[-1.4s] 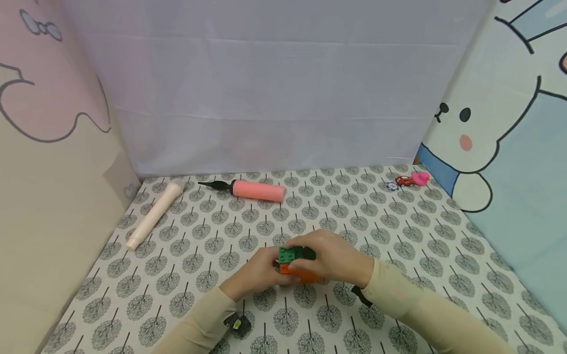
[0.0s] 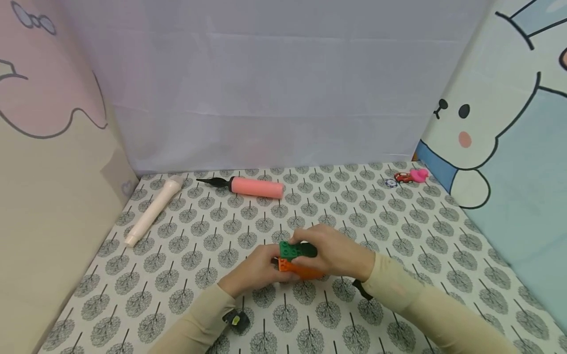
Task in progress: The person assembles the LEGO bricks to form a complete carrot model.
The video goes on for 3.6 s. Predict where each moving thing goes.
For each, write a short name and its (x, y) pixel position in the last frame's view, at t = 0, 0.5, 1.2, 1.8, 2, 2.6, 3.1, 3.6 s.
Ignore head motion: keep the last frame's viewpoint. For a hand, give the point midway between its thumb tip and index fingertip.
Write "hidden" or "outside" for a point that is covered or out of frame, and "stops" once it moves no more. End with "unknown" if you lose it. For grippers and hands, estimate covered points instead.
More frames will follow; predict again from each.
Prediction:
green LEGO carrot top: (303, 250) (302, 250) (301, 251) (305, 251) (308, 251) (311, 250) (311, 250) (307, 226)
orange LEGO carrot body: (303, 270) (303, 270) (305, 272) (305, 271) (307, 270) (309, 268) (310, 268) (308, 253)
left hand: (299, 271) (298, 271) (295, 274) (298, 272) (299, 270) (300, 270) (289, 271) (285, 250)
right hand: (290, 257) (288, 257) (292, 260) (290, 255) (305, 250) (332, 264) (331, 266) (328, 246)

